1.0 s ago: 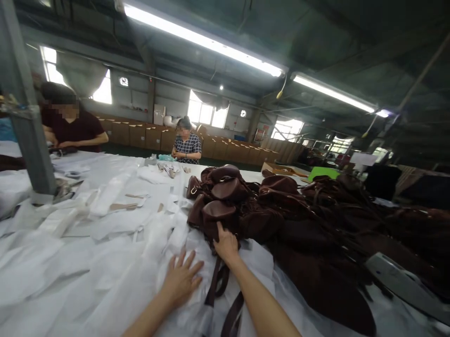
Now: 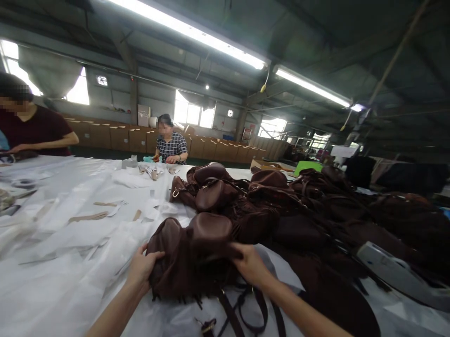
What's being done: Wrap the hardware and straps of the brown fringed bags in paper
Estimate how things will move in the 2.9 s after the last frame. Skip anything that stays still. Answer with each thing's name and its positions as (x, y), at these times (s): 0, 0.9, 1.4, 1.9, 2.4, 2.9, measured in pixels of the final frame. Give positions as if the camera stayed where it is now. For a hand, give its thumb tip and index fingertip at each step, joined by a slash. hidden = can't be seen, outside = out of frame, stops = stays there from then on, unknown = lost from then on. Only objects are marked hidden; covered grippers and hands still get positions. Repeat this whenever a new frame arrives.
brown fringed bag: (171, 259) (156, 333) hidden hidden hidden hidden

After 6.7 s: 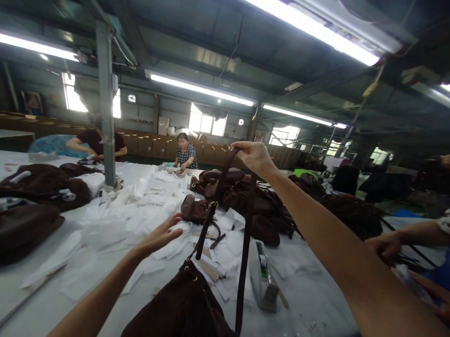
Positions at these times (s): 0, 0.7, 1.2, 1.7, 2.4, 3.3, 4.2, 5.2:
brown fringed bag with strap: (179, 309) (172, 271) (172, 277) (167, 287) (170, 262) (172, 251) (174, 241) (168, 282)
left hand: (182, 229)/(181, 215) (176, 202)/(177, 208) (172, 205)/(172, 209) (178, 221)/(180, 228) (178, 227)/(181, 234) (179, 227)/(179, 229) (184, 220)/(190, 224) (198, 221)/(195, 221)
right hand: (234, 151)/(229, 145) (249, 178)/(248, 175) (246, 182)/(248, 187) unknown

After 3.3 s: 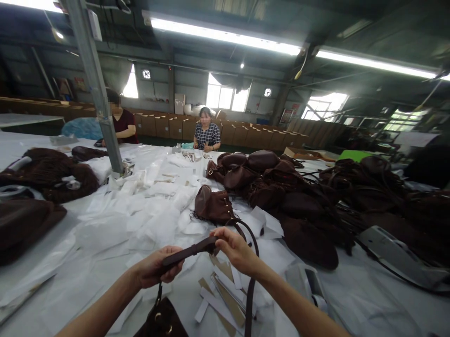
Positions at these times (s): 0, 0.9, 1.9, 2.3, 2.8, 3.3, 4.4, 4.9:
brown fringed bag with strap: (162, 323) (162, 316) outside outside outside outside outside outside
left hand: (182, 258)/(182, 262) (189, 250)/(199, 253) (212, 256)/(208, 251) (167, 232)/(171, 230) (137, 248)/(145, 241) (149, 271)/(158, 259) (167, 279)/(174, 262) (176, 292)/(182, 271)
right hand: (217, 239)/(214, 239) (234, 222)/(231, 225) (211, 231)/(213, 225) outside outside (273, 330)/(264, 333) outside unknown

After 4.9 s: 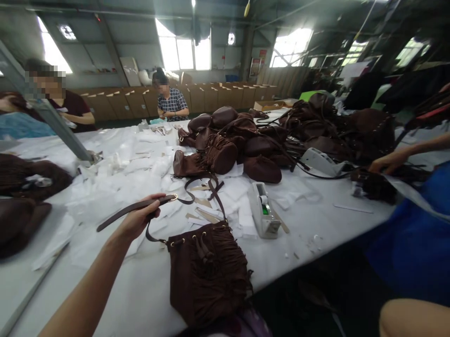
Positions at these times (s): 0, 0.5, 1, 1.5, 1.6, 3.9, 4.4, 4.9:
brown fringed bag with strap: (207, 271) (200, 268) (198, 258) (189, 247) (189, 248) hidden hidden (212, 261)
left hand: (161, 202)/(164, 195) (159, 210)/(162, 197) (170, 223)/(173, 197) (126, 213)/(121, 202) (144, 220)/(147, 214) unknown

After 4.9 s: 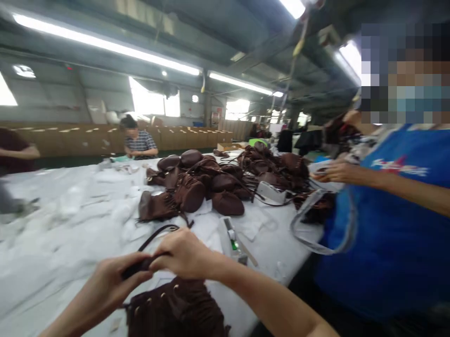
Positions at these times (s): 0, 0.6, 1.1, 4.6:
brown fringed bag with strap: (176, 311) (167, 319) (168, 333) outside
right hand: (147, 267)/(150, 265) (189, 203)/(187, 205) (128, 209)/(112, 201) (77, 79)/(82, 95)

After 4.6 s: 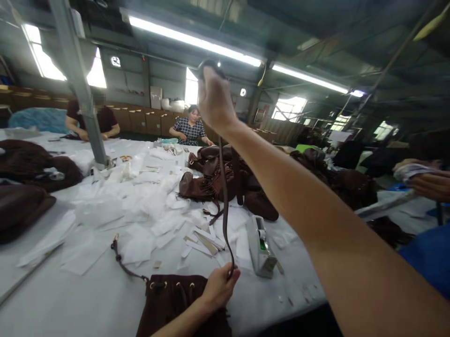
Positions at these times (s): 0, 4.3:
brown fringed bag with strap: (179, 304) (198, 254)
left hand: (239, 267)/(239, 270) (197, 237)/(198, 243)
right hand: (198, 72)/(194, 85) (214, 210)/(213, 211)

